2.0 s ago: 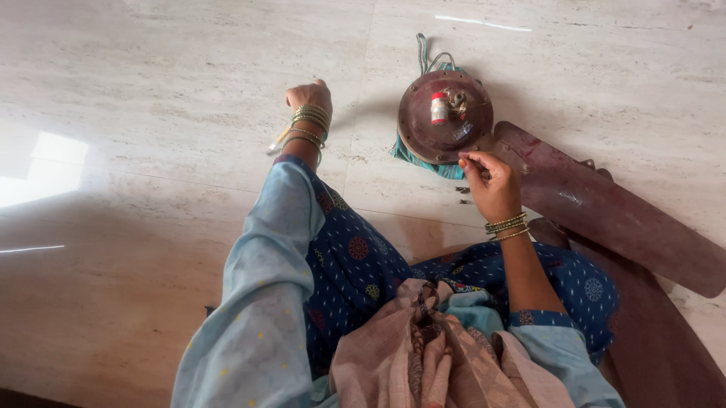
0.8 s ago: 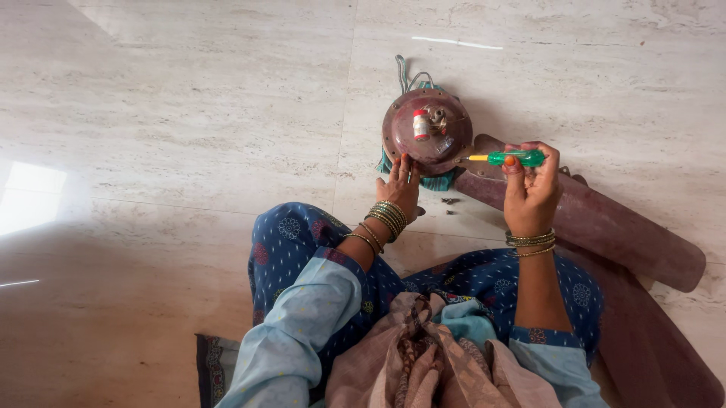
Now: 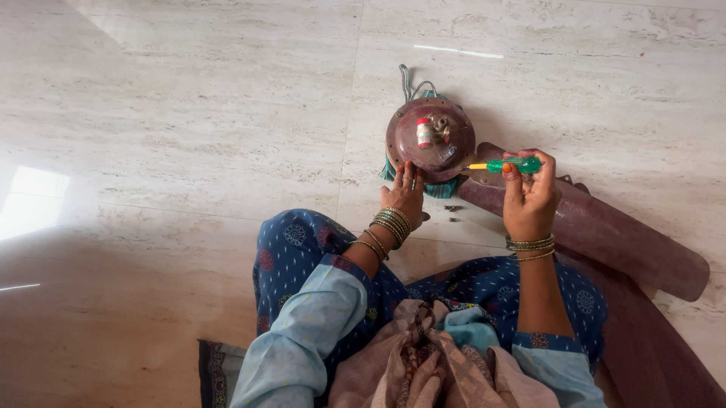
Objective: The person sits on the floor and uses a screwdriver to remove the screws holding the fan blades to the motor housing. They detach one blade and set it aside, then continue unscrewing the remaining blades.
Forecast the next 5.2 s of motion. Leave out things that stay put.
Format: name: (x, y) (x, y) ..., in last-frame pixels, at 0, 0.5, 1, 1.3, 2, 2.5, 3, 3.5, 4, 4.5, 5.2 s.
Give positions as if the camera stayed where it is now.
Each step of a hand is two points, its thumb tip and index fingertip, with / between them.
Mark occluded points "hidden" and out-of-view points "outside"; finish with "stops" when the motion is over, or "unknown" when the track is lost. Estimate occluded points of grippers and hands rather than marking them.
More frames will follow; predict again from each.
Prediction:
green and yellow screwdriver: (506, 165) (503, 166) (491, 163) (490, 157) (504, 156) (502, 160) (501, 162) (499, 162) (503, 160) (499, 161) (490, 152)
right hand: (506, 162)/(522, 152) (503, 162)/(518, 153) (483, 158)/(505, 143) (492, 148)/(501, 134) (510, 151)/(519, 137) (505, 155)/(518, 143) (505, 156)/(519, 143) (504, 156)/(517, 143) (508, 154)/(521, 139) (494, 156)/(512, 142) (489, 151)/(492, 130)

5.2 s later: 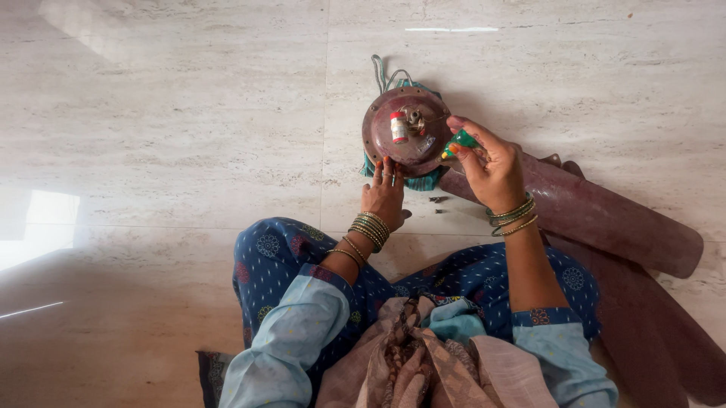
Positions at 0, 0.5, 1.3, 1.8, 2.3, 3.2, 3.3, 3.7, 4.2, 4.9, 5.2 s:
green and yellow screwdriver: (458, 144) (482, 143) (464, 153) (451, 152) (415, 150) (473, 137) (477, 144) (468, 131) (453, 140) (457, 138) (458, 142)
left hand: (408, 216)/(397, 165) (410, 213)/(398, 165) (403, 204)/(390, 167) (398, 205)/(390, 165) (395, 207)/(393, 174) (406, 205)/(391, 165) stops
right hand: (456, 143)/(457, 121) (480, 137)/(496, 118) (454, 145)/(459, 134) (447, 137)/(438, 146) (406, 126)/(402, 148) (461, 104)/(460, 110) (483, 106)/(478, 119) (459, 125)/(465, 121) (440, 141)/(444, 136) (444, 141)/(450, 138) (467, 116)/(457, 123)

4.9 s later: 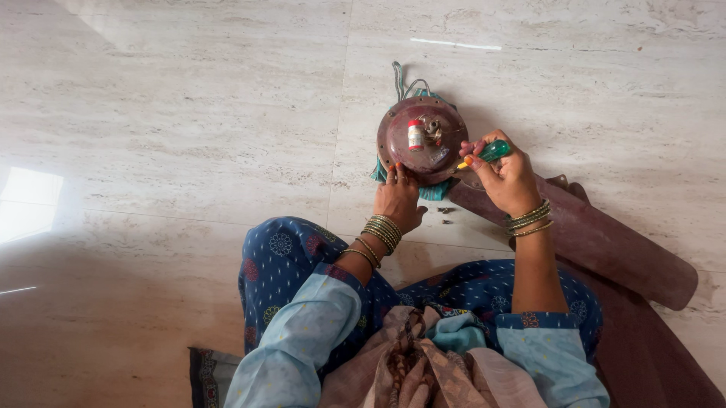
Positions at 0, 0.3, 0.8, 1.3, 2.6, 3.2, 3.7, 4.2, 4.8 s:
green and yellow screwdriver: (483, 155) (488, 159) (466, 158) (486, 150) (519, 191) (516, 196) (510, 198) (508, 197) (511, 181)
left hand: (423, 211)/(408, 174) (423, 211)/(408, 173) (424, 214)/(407, 177) (421, 202)/(408, 171) (428, 187)/(418, 168) outside unknown
right hand: (470, 157)/(477, 155) (500, 136)/(487, 141) (494, 103)/(489, 133) (474, 116)/(478, 129) (605, 153)/(575, 177) (639, 161)/(594, 188) (622, 159)/(583, 188) (620, 161)/(580, 190) (612, 142)/(581, 177)

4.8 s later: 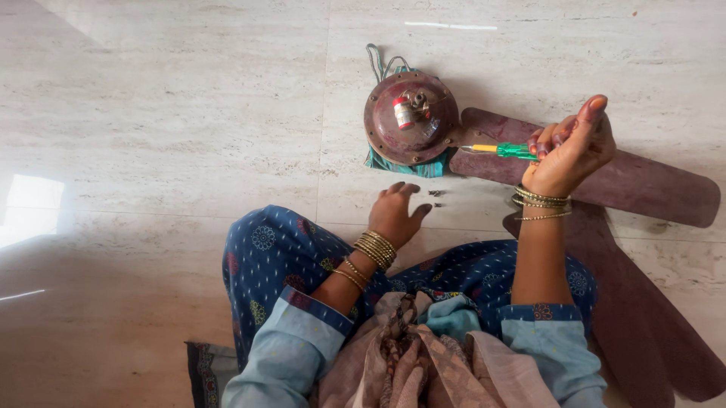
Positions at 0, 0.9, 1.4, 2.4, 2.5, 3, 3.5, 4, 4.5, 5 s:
green and yellow screwdriver: (506, 151) (484, 141) (482, 141) (489, 117) (488, 116) (461, 120) (484, 112) stops
left hand: (433, 205)/(420, 185) (446, 229)/(434, 207) (446, 229)/(434, 208) (488, 122)/(487, 111) (485, 122)/(483, 113) (463, 130)/(462, 122) (456, 126)/(456, 126) (468, 131)/(471, 114) (468, 133)/(471, 120) (468, 134)/(471, 124)
right hand: (606, 101)/(576, 141) (550, 82)/(535, 125) (540, 82)/(528, 125) (520, 47)/(509, 83) (520, 51)/(504, 83) (456, 70)/(446, 72) (475, 95)/(492, 77) (474, 97)/(482, 94) stops

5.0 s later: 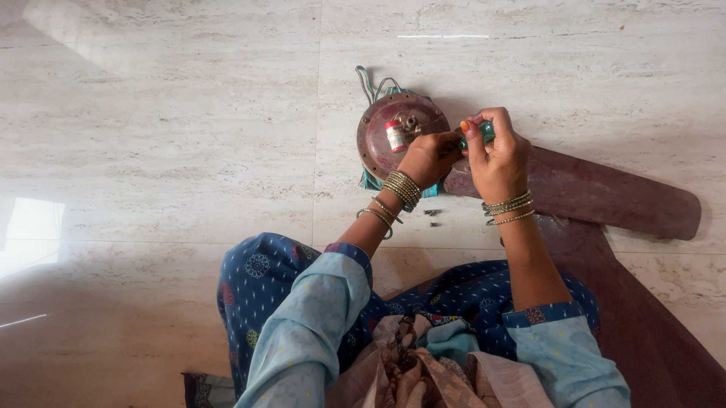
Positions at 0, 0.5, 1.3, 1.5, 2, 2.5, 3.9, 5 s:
green and yellow screwdriver: (474, 136) (472, 136) (469, 134) (464, 138) (465, 138) (458, 141) (474, 134) (468, 137)
left hand: (462, 153)/(464, 143) (463, 152)/(465, 141) (465, 146)/(467, 129) (466, 155)/(460, 131) (463, 149)/(460, 134) (465, 151)/(459, 127) (464, 142)/(468, 127) (469, 150)/(467, 132)
right hand: (466, 121)/(474, 121) (464, 124)/(483, 114) (464, 130)/(468, 103) (461, 129)/(473, 109) (464, 128)/(469, 107) (460, 133)/(465, 114) (474, 128)/(475, 107) (472, 129)/(477, 110)

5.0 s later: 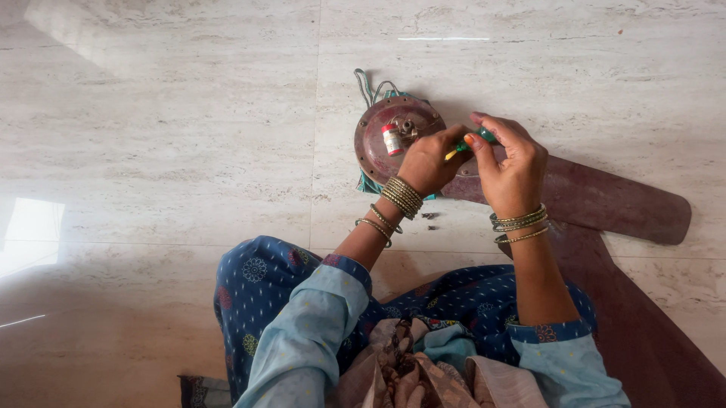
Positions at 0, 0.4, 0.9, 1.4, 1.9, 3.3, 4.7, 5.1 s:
green and yellow screwdriver: (470, 142) (473, 139) (466, 142) (471, 141) (472, 147) (371, 168) (401, 184) (479, 263)
maroon fan blade: (567, 193) (567, 193) (567, 193) (567, 193) (567, 193) (567, 193) (648, 289) (699, 361)
left hand: (470, 154)/(469, 136) (474, 155)/(475, 132) (467, 149)/(461, 131) (473, 160)/(477, 137) (475, 160)/(472, 135) (380, 167)/(380, 171) (408, 184)/(406, 187) (465, 281)/(469, 261)
right hand: (474, 134)/(479, 115) (471, 135)/(473, 112) (466, 136)/(470, 115) (467, 138)/(470, 116) (472, 140)/(475, 119) (431, 163)/(433, 162) (538, 250)/(566, 192) (558, 240)/(602, 194)

